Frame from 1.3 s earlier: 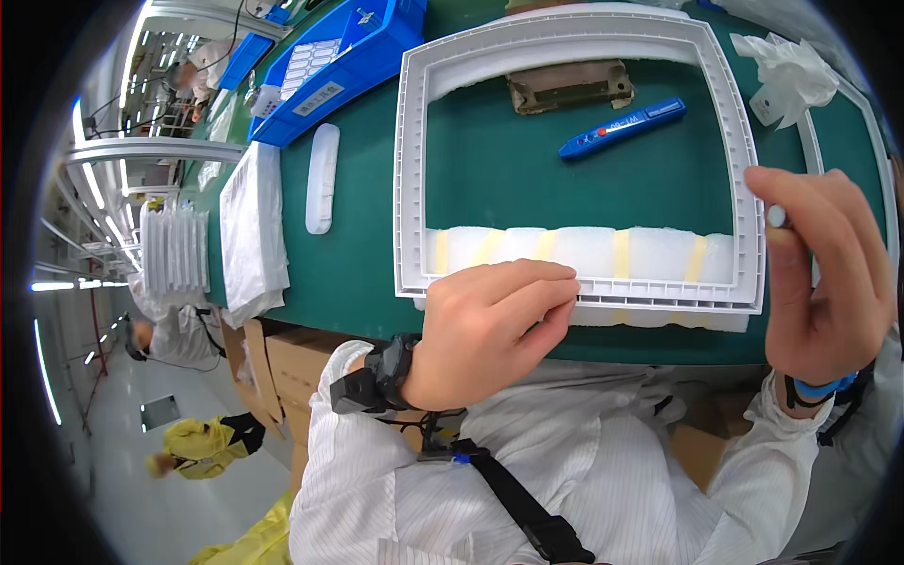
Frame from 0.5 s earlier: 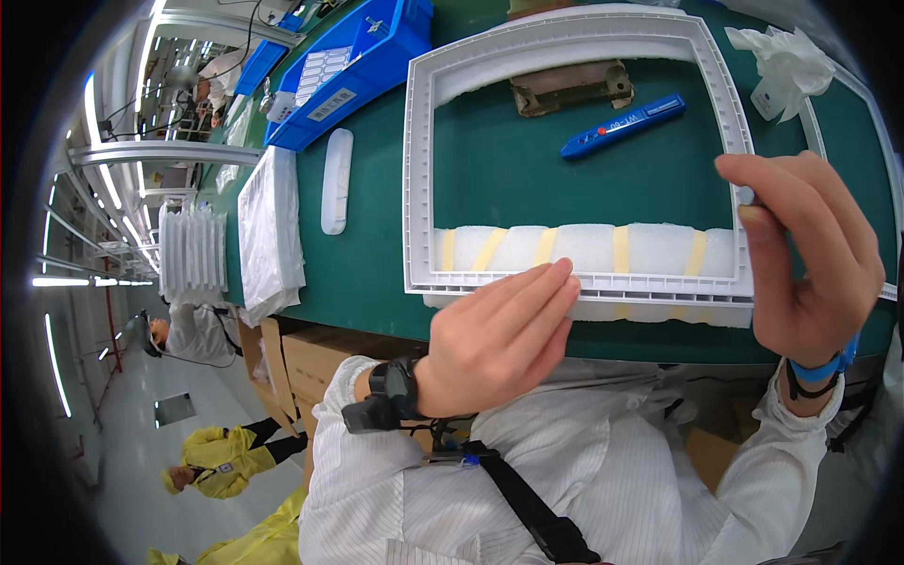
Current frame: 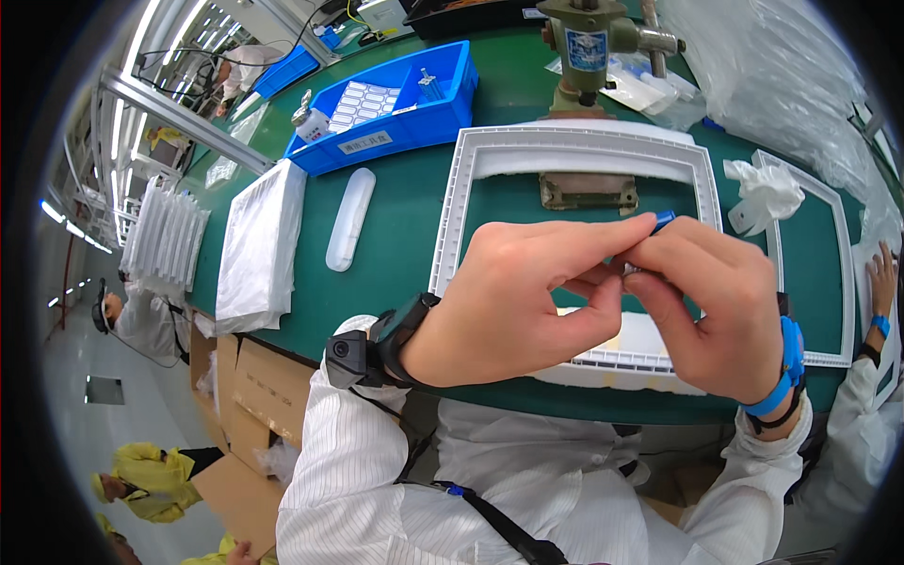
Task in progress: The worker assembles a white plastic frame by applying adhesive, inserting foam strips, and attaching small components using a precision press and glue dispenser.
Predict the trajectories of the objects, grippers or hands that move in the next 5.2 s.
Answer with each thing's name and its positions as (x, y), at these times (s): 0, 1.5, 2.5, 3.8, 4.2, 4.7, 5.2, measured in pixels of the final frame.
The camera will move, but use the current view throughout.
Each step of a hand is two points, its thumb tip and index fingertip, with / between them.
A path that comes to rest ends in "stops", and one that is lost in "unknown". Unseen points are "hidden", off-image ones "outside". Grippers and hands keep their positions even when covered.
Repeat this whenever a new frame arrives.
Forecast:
silver rod of stacked magnets: (629, 270) (619, 255) (788, 232) hidden hidden hidden (746, 323)
left hand: (589, 284)/(649, 221) (577, 258)/(634, 218) (579, 221)/(604, 207) (711, 240)/(713, 233) (703, 240)/(712, 238) (697, 238)/(707, 237) (691, 246)/(710, 247)
right hand: (642, 279)/(634, 261) (626, 267)/(631, 239) (776, 237)/(779, 215) (759, 225)/(743, 223) (754, 224)/(739, 230) (760, 225)/(743, 231) (743, 229)/(725, 235)

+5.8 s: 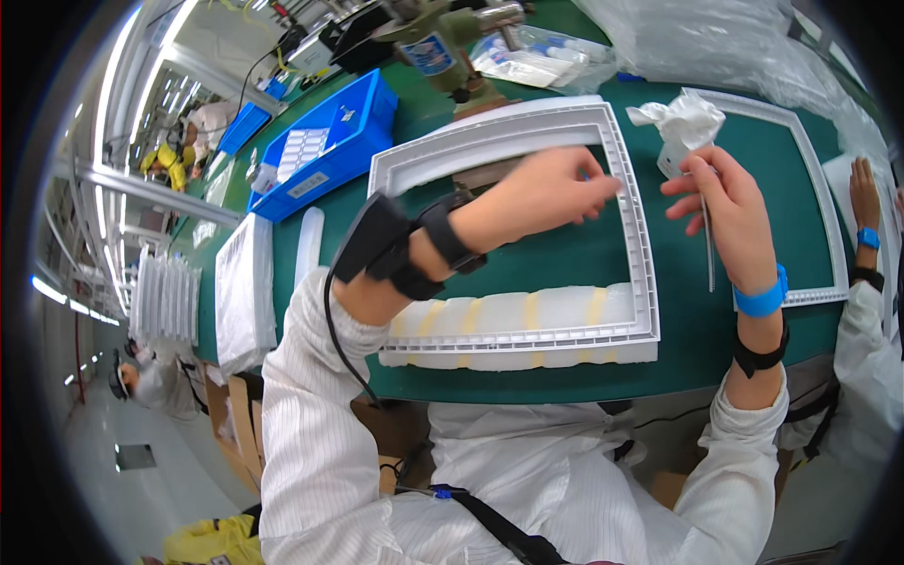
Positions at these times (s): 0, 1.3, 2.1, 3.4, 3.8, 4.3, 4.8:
silver rod of stacked magnets: (708, 237) hidden (312, 206) (354, 221) (354, 222) (359, 228) (359, 228)
blue tester pen: (539, 210) (539, 210) (522, 225) (517, 176) (486, 204) (438, 231) (438, 232)
left hand: (614, 181)/(602, 181) (607, 146)/(628, 140) (320, 232)/(335, 229) (363, 242)/(351, 254) (363, 241)/(351, 252) (362, 237)/(355, 240) (364, 239)/(359, 239)
right hand: (694, 161)/(680, 168) (719, 146)/(710, 160) (539, 226)/(506, 210) (496, 144)/(497, 164) (461, 184)/(465, 197) (417, 234)/(428, 241) (418, 236)/(429, 242)

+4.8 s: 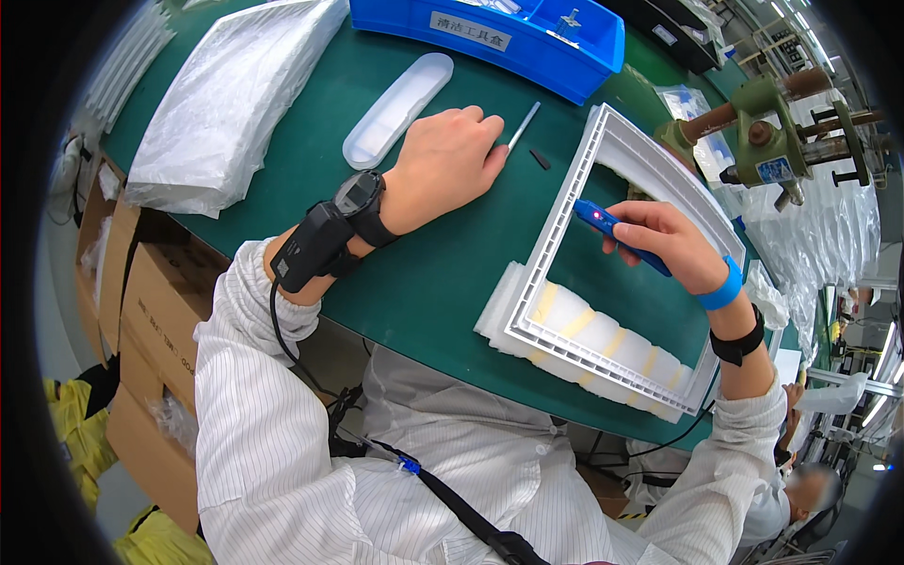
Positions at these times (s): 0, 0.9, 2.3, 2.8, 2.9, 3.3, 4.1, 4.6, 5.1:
blue tester pen: (621, 236) (643, 351) (682, 306) (682, 303) (682, 303) (683, 302) (686, 298) (651, 276) (626, 218)
left hand: (501, 149)/(488, 140) (486, 142)/(479, 132) (480, 139)/(478, 128) (482, 140)/(481, 128) (481, 141)/(480, 129) (482, 140)/(480, 129) (489, 137)/(487, 125) (496, 124)/(497, 117) (479, 127)/(485, 125)
right hand: (618, 230)/(600, 232) (659, 354)/(645, 344) (712, 309)/(695, 307) (711, 308)/(694, 301) (711, 307)/(694, 301) (711, 308)/(694, 299) (714, 306)/(697, 297) (657, 257)/(651, 234) (641, 228)/(630, 200)

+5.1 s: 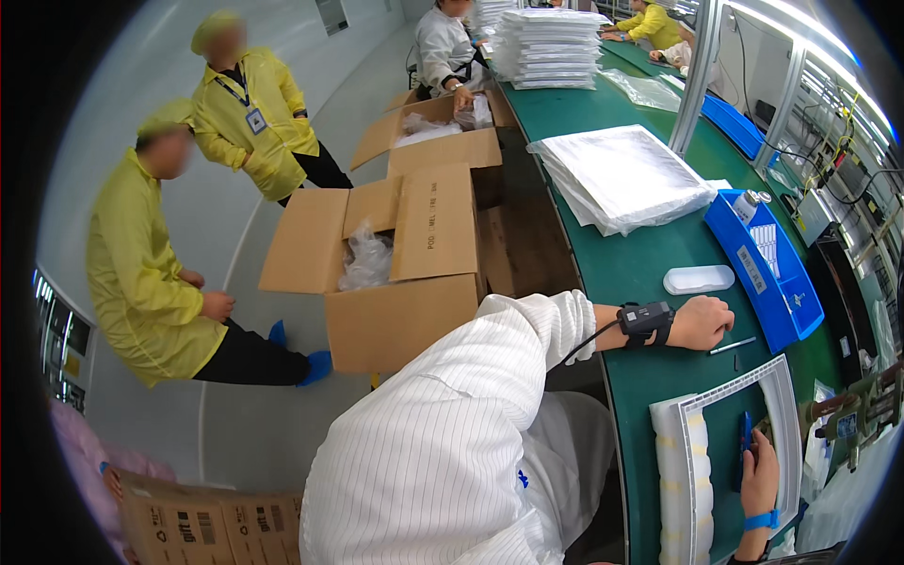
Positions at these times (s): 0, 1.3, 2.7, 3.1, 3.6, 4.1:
left hand: (721, 329)/(724, 331) (740, 395)/(743, 395) (700, 454)/(700, 452) (570, 472)/(569, 479) (550, 402)/(554, 405) unknown
right hand: (749, 457)/(756, 435) (783, 493)/(777, 488) outside (418, 503)/(423, 503) (370, 479)/(375, 476) (385, 502)/(389, 496)

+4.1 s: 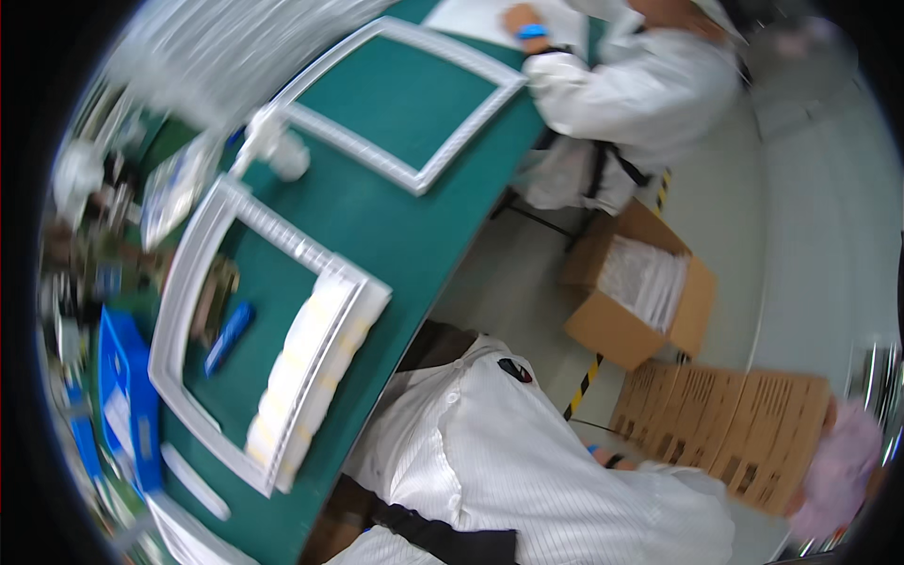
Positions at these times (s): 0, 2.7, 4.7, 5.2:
white ribbed plastic frame: (311, 381) (365, 354) (373, 357) (356, 372)
press lever with cloth-wrapped handle: hidden (82, 186) hidden (73, 254)

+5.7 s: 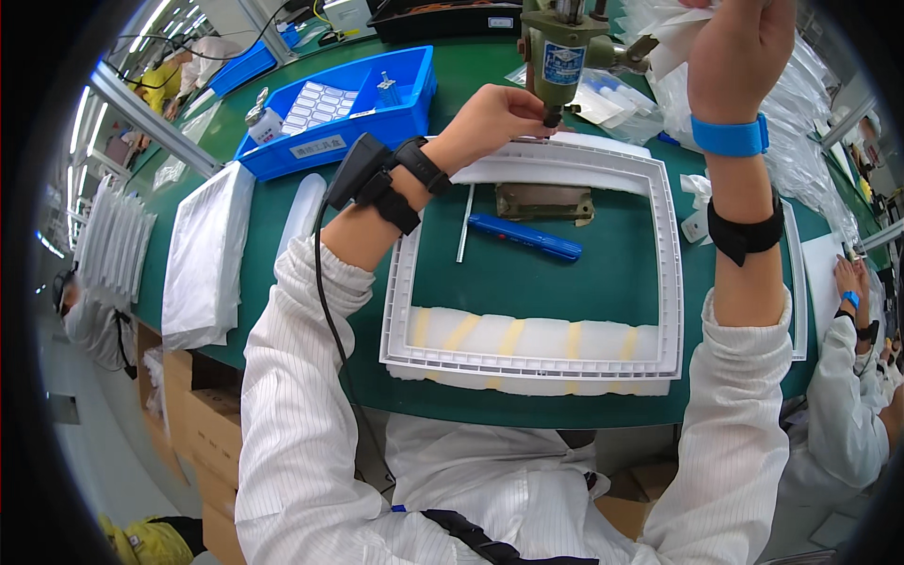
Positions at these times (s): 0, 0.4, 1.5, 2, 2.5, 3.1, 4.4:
press lever with cloth-wrapped handle: (674, 34) (668, 35) hidden hidden (671, 82) (661, 124) (655, 138)

